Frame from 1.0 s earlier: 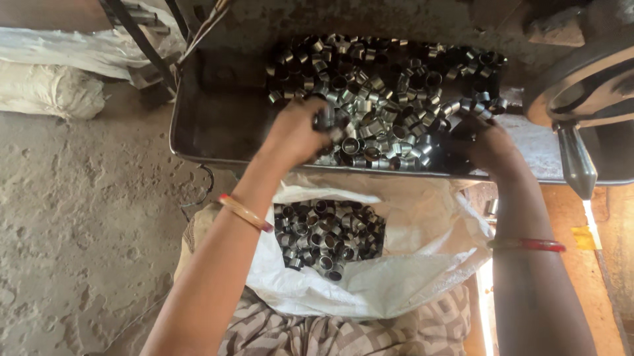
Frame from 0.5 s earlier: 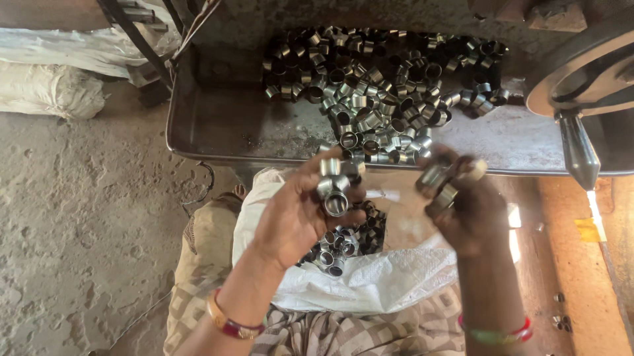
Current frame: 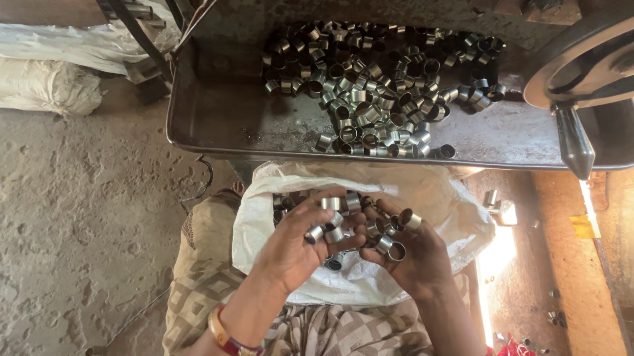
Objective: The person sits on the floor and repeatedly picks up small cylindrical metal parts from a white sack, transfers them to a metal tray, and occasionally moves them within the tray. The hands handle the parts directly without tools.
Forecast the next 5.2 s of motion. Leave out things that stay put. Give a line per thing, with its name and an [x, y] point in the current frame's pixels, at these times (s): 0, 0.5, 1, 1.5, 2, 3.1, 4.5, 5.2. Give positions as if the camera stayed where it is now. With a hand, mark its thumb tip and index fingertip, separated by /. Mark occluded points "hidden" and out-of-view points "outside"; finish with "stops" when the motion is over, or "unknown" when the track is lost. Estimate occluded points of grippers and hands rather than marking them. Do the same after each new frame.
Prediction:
handful of metal rings: [331, 220] [335, 232] hidden hidden hidden hidden hidden hidden
handful of metal rings: [390, 233] [402, 245] [394, 240] [378, 233] hidden hidden hidden hidden
handful of metal rings: hidden hidden hidden hidden hidden [331, 113] [319, 105] [342, 211]
handful of metal rings: hidden hidden hidden hidden hidden hidden [422, 105] [397, 194]
left hand: [332, 213]/[344, 193] [322, 254]/[334, 208] [338, 253]/[346, 228] [312, 240]/[319, 215] [347, 249]/[356, 247] [327, 112]/[335, 109] [328, 114]/[331, 104] [329, 193]/[353, 181]
right hand: [415, 216]/[382, 204] [432, 230]/[395, 217] [418, 218]/[382, 209] [390, 218]/[365, 202] [361, 271]/[357, 241] [458, 176]/[454, 165] [401, 108]/[418, 82] [364, 192]/[366, 182]

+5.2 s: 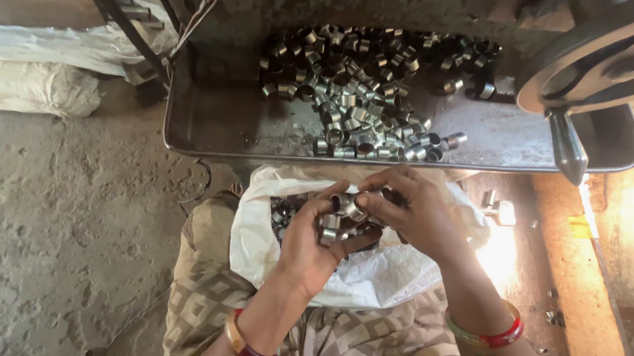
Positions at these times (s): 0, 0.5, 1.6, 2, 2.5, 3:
handful of metal rings: [340, 218] [345, 239] hidden hidden hidden hidden
handful of metal rings: [392, 201] [392, 227] [391, 253] [386, 254] [441, 251] hidden
handful of metal rings: hidden hidden [342, 139] [329, 141] [321, 221] [345, 237]
left hand: [327, 201]/[350, 188] [333, 221]/[353, 215] [341, 149]/[344, 129] [328, 147]/[337, 128] [318, 241]/[328, 207] [333, 226]/[351, 218]
right hand: [361, 200]/[362, 189] [372, 220]/[367, 217] [433, 219]/[376, 218] [408, 229]/[371, 219] [446, 251]/[435, 229] unknown

